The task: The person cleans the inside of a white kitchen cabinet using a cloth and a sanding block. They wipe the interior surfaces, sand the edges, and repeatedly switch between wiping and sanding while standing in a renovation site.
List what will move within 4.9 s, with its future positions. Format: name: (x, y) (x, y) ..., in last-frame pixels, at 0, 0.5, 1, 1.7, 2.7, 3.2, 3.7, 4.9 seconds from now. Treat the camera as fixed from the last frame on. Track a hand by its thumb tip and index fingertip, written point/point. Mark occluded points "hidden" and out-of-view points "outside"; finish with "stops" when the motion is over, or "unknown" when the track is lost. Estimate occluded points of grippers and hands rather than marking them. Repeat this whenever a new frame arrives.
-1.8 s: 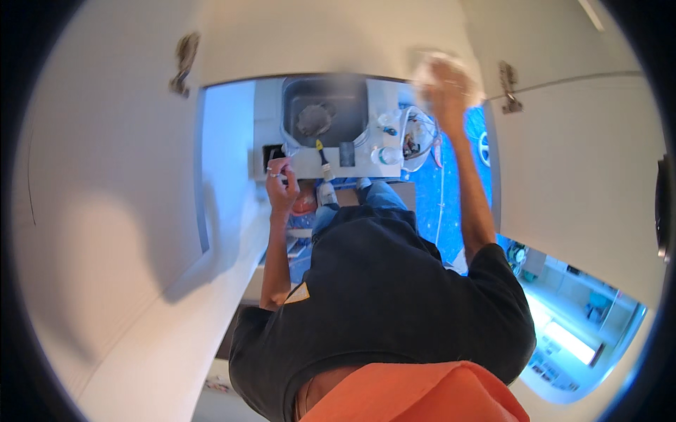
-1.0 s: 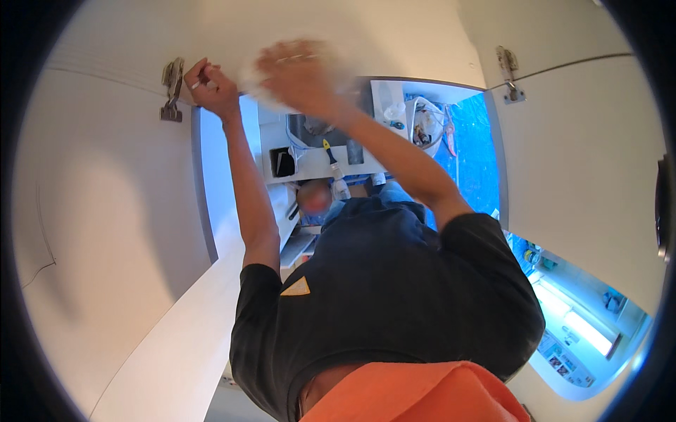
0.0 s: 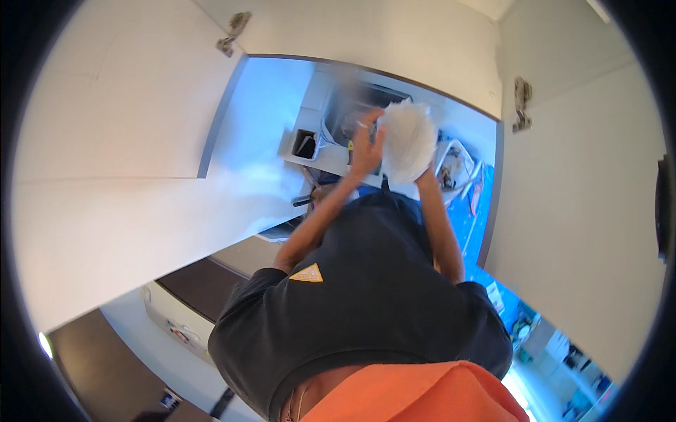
white cloth: (407, 140) (362, 141) (385, 146) (363, 134) (367, 195) (345, 186) (315, 166) (291, 148)
left hand: (378, 127)/(376, 116) (351, 139)/(362, 126) (356, 132)/(355, 116) (344, 139)/(359, 130) (289, 223)/(289, 217) (290, 256)/(290, 252) (295, 264)/(294, 260) (303, 245)/(300, 241)
right hand: (424, 127)/(405, 119) (367, 168)/(362, 154) (400, 140)/(384, 134) (345, 138)/(352, 121) (363, 194)/(369, 188) (340, 182)/(342, 179) (312, 163)/(315, 161) (352, 114)/(368, 108)

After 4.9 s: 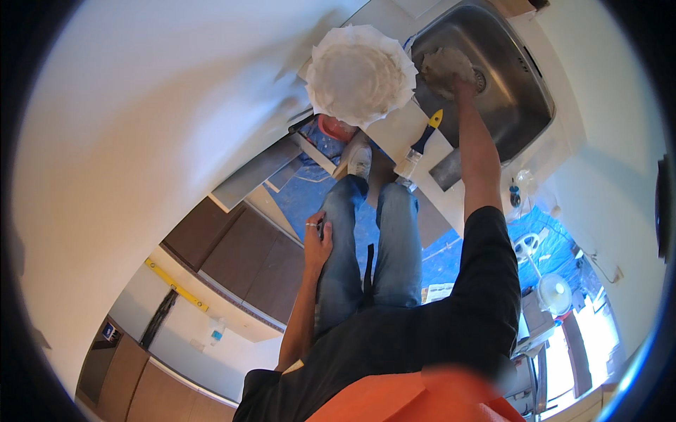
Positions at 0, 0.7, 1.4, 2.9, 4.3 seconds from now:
stained beige cloth: (446, 71) (466, 93) (441, 178) (490, 247) (458, 228)
clear plastic bottle: hidden hidden hidden (482, 214) (469, 220)
left hand: (325, 223)/(320, 214) (363, 180)/(356, 159) (442, 181)/(444, 161) (459, 218)/(474, 197) (445, 227)/(456, 188)
right hand: (451, 73)/(470, 78) (466, 115)/(481, 101) (450, 192)/(454, 161) (505, 239)/(501, 226) (482, 213)/(468, 204)

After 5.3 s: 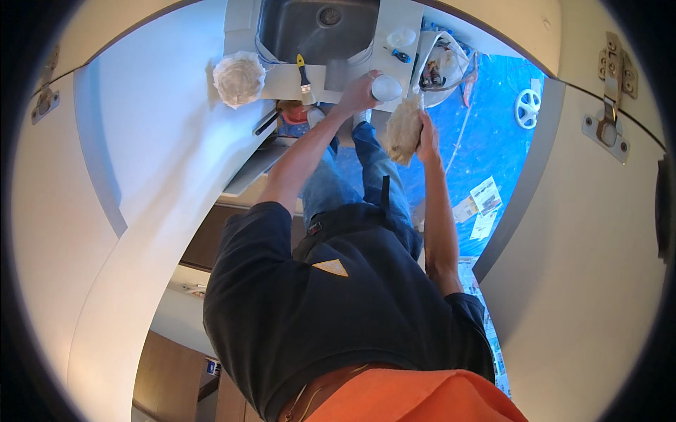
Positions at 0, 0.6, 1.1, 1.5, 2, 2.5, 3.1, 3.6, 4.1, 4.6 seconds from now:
stained beige cloth: (404, 129) (401, 127) (160, 76) hidden hidden hidden hidden hidden hidden hidden
left hand: (383, 101)/(381, 76) (359, 101)/(347, 70) (98, 293)/(91, 306) unknown
right hand: (422, 110)/(412, 108) (418, 116)/(400, 109) (114, 63)/(120, 48) unknown

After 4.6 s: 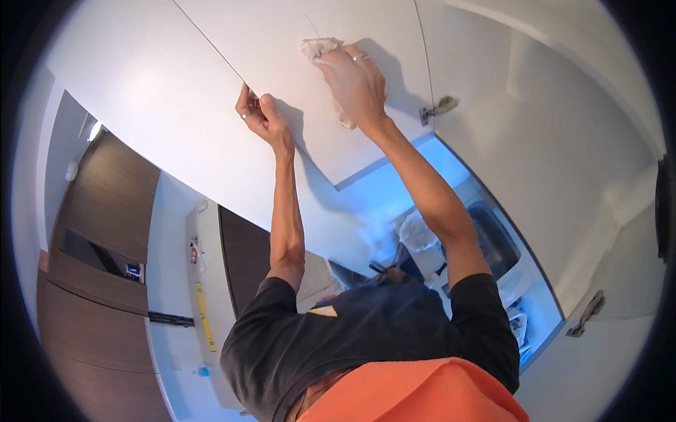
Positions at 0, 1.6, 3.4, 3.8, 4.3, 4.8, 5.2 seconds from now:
stained beige cloth: (328, 63) (374, 139) (432, 261) (429, 264) (429, 264) (429, 264) hidden
gray sanding block: hidden hidden (456, 288) (457, 269) (458, 230) (352, 174) (357, 119)
left hand: (265, 95)/(246, 86) (253, 110)/(250, 86) (222, 88)/(208, 75) (237, 102)/(226, 94) (269, 100)/(248, 88) (345, 163)/(340, 147) (283, 119)/(264, 106)
right hand: (326, 55)/(328, 46) (365, 129)/(369, 121) (439, 270)/(450, 269) (451, 285)/(458, 293) (450, 236)/(458, 238) (363, 191)/(385, 150) (351, 134)/(361, 101)

